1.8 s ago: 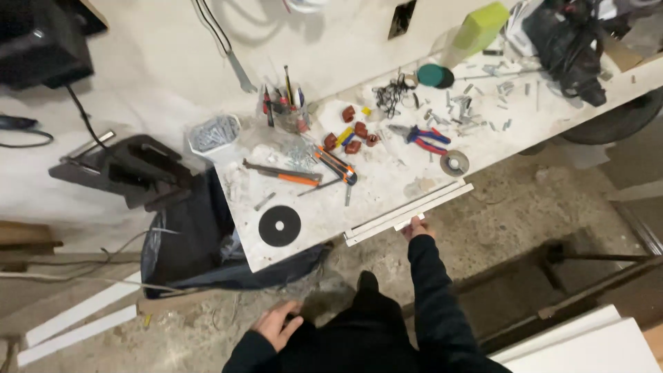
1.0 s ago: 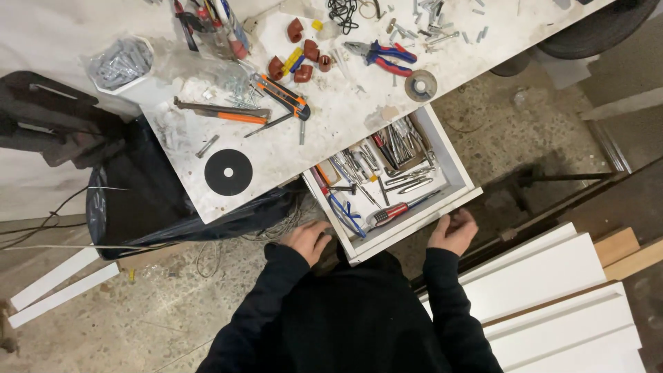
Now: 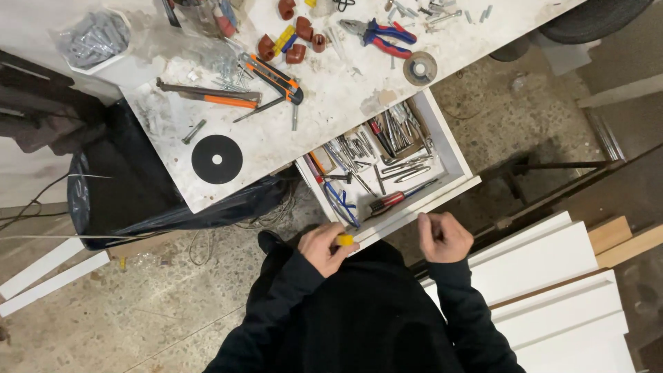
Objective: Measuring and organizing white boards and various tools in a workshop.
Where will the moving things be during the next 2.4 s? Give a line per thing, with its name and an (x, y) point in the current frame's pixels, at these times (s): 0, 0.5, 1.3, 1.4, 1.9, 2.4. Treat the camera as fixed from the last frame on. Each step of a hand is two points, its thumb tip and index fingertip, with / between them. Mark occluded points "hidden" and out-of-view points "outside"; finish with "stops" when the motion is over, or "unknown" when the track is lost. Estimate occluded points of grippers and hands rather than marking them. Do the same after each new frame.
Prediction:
small yellow-capped bit case: (344, 240) (346, 254) (357, 255) (359, 253) (373, 232) (359, 253)
metal drill bit: hidden hidden (409, 159) (410, 159) (386, 217) (366, 243)
left hand: (354, 245)/(345, 237) (358, 252)/(348, 241) (369, 257)/(356, 234) (369, 255)/(357, 235) (387, 242)/(384, 237) (374, 256)/(372, 257)
right hand: (419, 215)/(424, 219) (410, 215)/(427, 197) (417, 167)/(413, 166) (418, 169)/(416, 168) (401, 219)/(405, 219) (445, 220)/(432, 221)

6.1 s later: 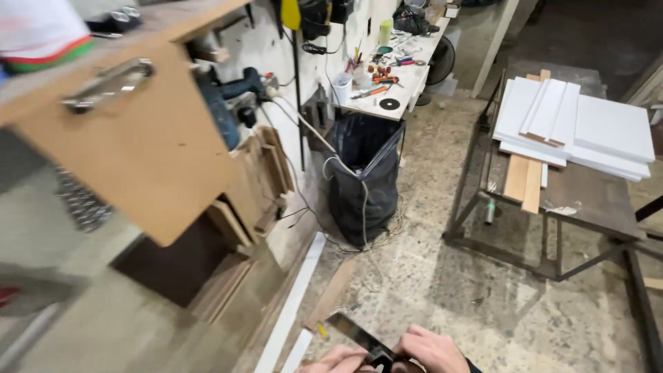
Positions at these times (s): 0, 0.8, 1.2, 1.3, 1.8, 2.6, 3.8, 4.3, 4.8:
small yellow-capped bit case: hidden (404, 184) (398, 123) (394, 110) (387, 82) (401, 74) (415, 53) (411, 49) (408, 50)
combination square: (371, 347) (415, 177) (408, 117) (403, 108) (391, 70) (399, 67) (409, 40) (407, 34) (405, 34)
left hand: (357, 363)/(357, 346) (419, 183)/(415, 182) (411, 120)/(405, 121) (406, 106)/(401, 107) (394, 75)/(391, 80) (404, 68)/(399, 71) (414, 43)/(408, 45) (411, 39)/(406, 40) (408, 40)/(402, 39)
right hand: (395, 364)/(401, 356) (431, 173)/(430, 172) (420, 116)/(419, 118) (414, 108)/(414, 111) (399, 70)/(395, 69) (403, 69)/(400, 72) (408, 41)/(407, 40) (408, 35)/(403, 33) (406, 34)/(402, 32)

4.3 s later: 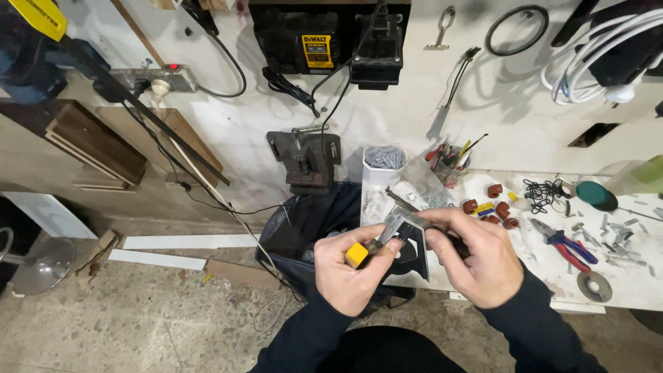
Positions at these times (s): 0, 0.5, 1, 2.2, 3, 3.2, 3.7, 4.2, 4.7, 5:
small yellow-capped bit case: (356, 255) (354, 249) (354, 245) (361, 257) (355, 289) (350, 296) (350, 304) (347, 310) (345, 333) (342, 330)
combination square: (418, 228) (419, 224) (417, 219) (412, 250) (391, 289) (389, 294) (385, 299) (395, 296) (394, 319) (388, 316)
left hand: (395, 243)/(390, 230) (394, 238)/(389, 220) (394, 234)/(388, 217) (390, 259)/(380, 256) (384, 305)/(384, 289) (381, 310)/(362, 302) (377, 313)/(365, 305) (382, 312)/(357, 306) (377, 337)/(354, 329) (373, 334)/(354, 327)
right hand: (430, 235)/(424, 216) (431, 229)/(430, 214) (431, 226)/(433, 215) (427, 251)/(428, 241) (407, 296)/(409, 290) (403, 296)/(407, 292) (396, 302)/(399, 298) (443, 231)/(441, 231) (454, 188)/(450, 180) (461, 188)/(453, 178)

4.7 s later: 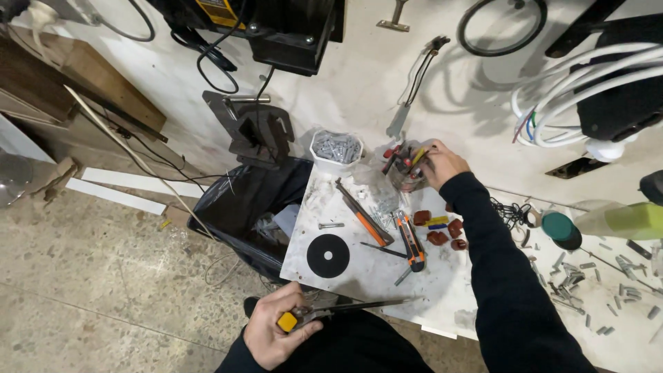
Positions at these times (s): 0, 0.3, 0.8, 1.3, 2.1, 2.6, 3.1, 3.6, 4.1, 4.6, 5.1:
small yellow-capped bit case: (287, 322) (282, 318) (246, 326) (108, 338) outside hidden hidden hidden hidden hidden hidden
combination square: (337, 309) (331, 305) (299, 308) (168, 306) outside hidden hidden hidden hidden hidden hidden
blue pencil: hidden (423, 159) (438, 141) (390, 154) outside outside hidden hidden hidden hidden hidden
left hand: (319, 326)/(297, 317) (315, 323)/(297, 315) (291, 325)/(276, 318) (208, 311)/(189, 315) outside outside unknown
right hand: (421, 166)/(418, 157) (429, 166)/(421, 155) (461, 136)/(467, 133) (424, 155)/(417, 156) outside outside outside outside unknown

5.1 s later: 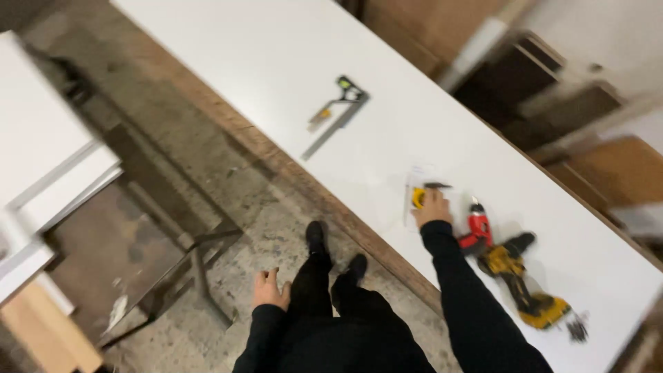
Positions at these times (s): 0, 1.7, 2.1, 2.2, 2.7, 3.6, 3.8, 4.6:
left hand: (285, 281)/(274, 267) (147, 315)/(118, 339) outside outside outside outside outside outside

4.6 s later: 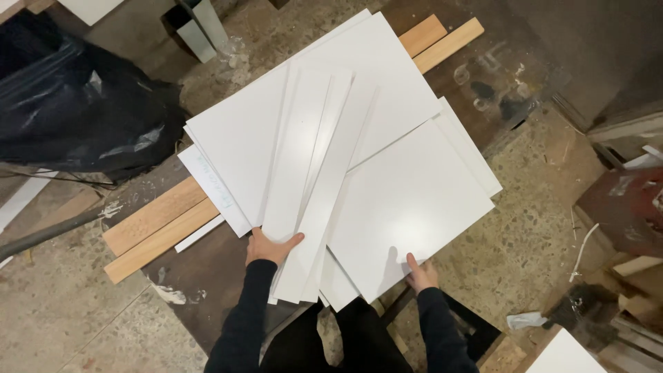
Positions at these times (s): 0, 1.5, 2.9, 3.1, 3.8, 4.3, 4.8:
stack of long white boards: (300, 171) (463, 138) (421, 102) stops
stack of narrow white strips: (331, 186) (500, 128) (450, 88) stops
pair of wide white panels: (409, 207) (409, 207) (346, 221) (353, 231) (374, 232) (446, 172) (426, 175)
left hand: (302, 238)/(258, 228) (490, 185)/(463, 192) (306, 269)/(283, 282) (305, 275)/(286, 288) (316, 261)/(307, 275) (425, 106)/(394, 122) (431, 144)/(398, 139)
right hand: (410, 253)/(425, 254) (495, 172)/(509, 162) (383, 206)/(404, 188) (393, 217)/(412, 202) (451, 217)/(463, 235) (499, 203)/(491, 224) (484, 205)/(488, 227)

